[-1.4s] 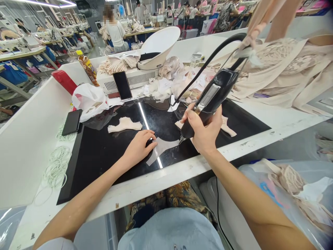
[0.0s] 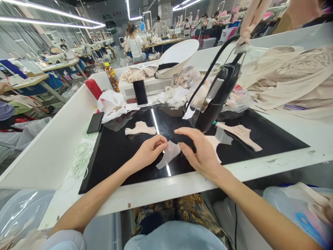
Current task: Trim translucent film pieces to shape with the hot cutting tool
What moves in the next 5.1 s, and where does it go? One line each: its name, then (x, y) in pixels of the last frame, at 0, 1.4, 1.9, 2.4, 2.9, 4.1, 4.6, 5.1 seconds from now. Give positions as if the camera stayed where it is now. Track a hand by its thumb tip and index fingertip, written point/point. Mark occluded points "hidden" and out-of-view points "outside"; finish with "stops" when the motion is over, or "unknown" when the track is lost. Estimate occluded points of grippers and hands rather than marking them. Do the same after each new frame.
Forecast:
translucent film piece: (169, 153) (140, 129) stops
left hand: (168, 144)/(166, 147) (138, 127)/(137, 130) (137, 127)/(137, 128) (182, 156)/(182, 154) (212, 164)/(208, 152) (208, 160)/(203, 153) (205, 158)/(200, 155) (205, 157)/(205, 153)
right hand: (182, 145)/(177, 134) (145, 128)/(145, 130) (146, 144)/(146, 143) (224, 149)/(219, 146) (220, 143)/(216, 140) (212, 153)/(211, 155) (213, 153)/(211, 156) (216, 151)/(211, 155)

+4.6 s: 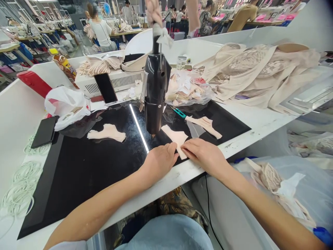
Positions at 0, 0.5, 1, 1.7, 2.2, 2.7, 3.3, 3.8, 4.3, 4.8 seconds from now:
translucent film piece: (176, 139) (178, 140) (178, 138) (187, 104) (183, 153) (160, 162) (145, 161) (145, 163) (145, 177) (136, 165)
left hand: (177, 154)/(173, 152) (176, 154)/(177, 149) (177, 154)/(177, 150) (177, 154)/(177, 149) (180, 139)/(180, 146) (159, 152)/(157, 152) (143, 152)/(140, 155) (141, 153)/(138, 155) (144, 162)/(144, 163) (129, 153)/(131, 153)
right hand: (183, 149)/(182, 151) (185, 147)/(181, 150) (189, 134)/(188, 136) (210, 94)/(201, 102) (196, 145)/(188, 152) (172, 155)/(170, 149) (163, 159)/(164, 161) (162, 166)/(162, 169) (152, 163)/(149, 160) (150, 159)/(148, 161)

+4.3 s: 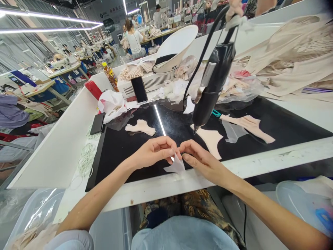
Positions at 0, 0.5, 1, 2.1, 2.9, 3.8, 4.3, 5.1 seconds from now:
translucent film piece: (176, 165) (164, 157) (172, 151) stops
translucent film piece: hidden (208, 137) (208, 137) (224, 156) (224, 190) (233, 189) (219, 185) (204, 178)
left hand: (177, 151)/(175, 153) (158, 145)/(160, 146) (165, 153)/(168, 148) (193, 158)/(199, 147) (218, 179)/(206, 180) (211, 174)/(200, 175) (203, 174)/(189, 177) (190, 161)/(182, 166)
right hand: (183, 154)/(179, 153) (179, 154)/(176, 155) (210, 151)/(206, 148) (253, 149)/(240, 156) (255, 182)/(209, 172) unknown

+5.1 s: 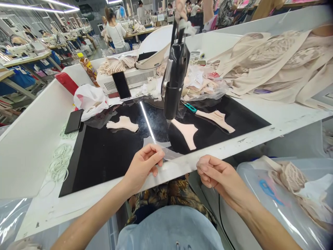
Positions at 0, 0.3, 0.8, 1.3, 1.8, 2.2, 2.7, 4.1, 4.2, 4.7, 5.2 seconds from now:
translucent film piece: (179, 165) (178, 164) (178, 160) (178, 162) (182, 168) (176, 172) (194, 163) (166, 170) (167, 169) (164, 169) (162, 167)
left hand: (167, 152)/(162, 158) (165, 150)/(159, 157) (163, 151)/(157, 155) (162, 152)/(157, 154) (172, 161)/(173, 164) (167, 163)/(170, 160) (157, 155)/(160, 151) (174, 156)/(169, 164) (174, 157)/(169, 164) (174, 156)/(168, 162) (170, 157)/(165, 163)
right hand: (199, 165)/(201, 171) (199, 161)/(200, 165) (198, 156)/(200, 158) (200, 157)/(202, 158) (181, 174)/(181, 154) (179, 164)/(175, 163) (195, 156)/(190, 156) (177, 166)/(175, 163) (175, 167)/(175, 165) (171, 165)/(170, 165) (168, 164)/(166, 164)

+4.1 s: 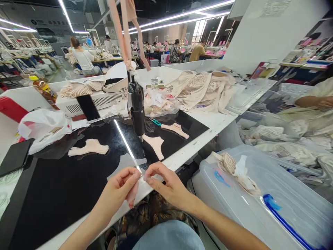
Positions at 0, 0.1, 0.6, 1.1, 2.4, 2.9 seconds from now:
translucent film piece: (137, 187) (139, 186) (137, 187) (135, 185) (138, 189) (131, 172)
left hand: (143, 171)/(141, 180) (143, 171)/(142, 180) (144, 171)/(141, 179) (140, 172)/(139, 180) (138, 174)/(139, 182) (127, 172)/(126, 167)
right hand: (147, 180)/(147, 178) (146, 181)/(147, 180) (143, 181)/(142, 181) (140, 181)/(139, 181) unknown

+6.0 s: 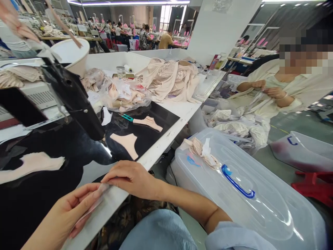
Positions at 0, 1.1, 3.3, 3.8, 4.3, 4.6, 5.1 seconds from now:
translucent film piece: (100, 197) (100, 189) (98, 182) (95, 181) (94, 176) stops
left hand: (103, 187)/(104, 191) (95, 189)/(100, 197) (93, 184)/(93, 185) (87, 183)/(95, 185) (86, 178)/(85, 182) (90, 177)/(88, 183) (91, 177)/(89, 182)
right hand: (107, 182)/(102, 185) (107, 186)/(104, 185) (104, 174)/(100, 174) (105, 173)/(99, 174) (102, 170)/(98, 169) (103, 171)/(100, 169) (104, 172)/(101, 170)

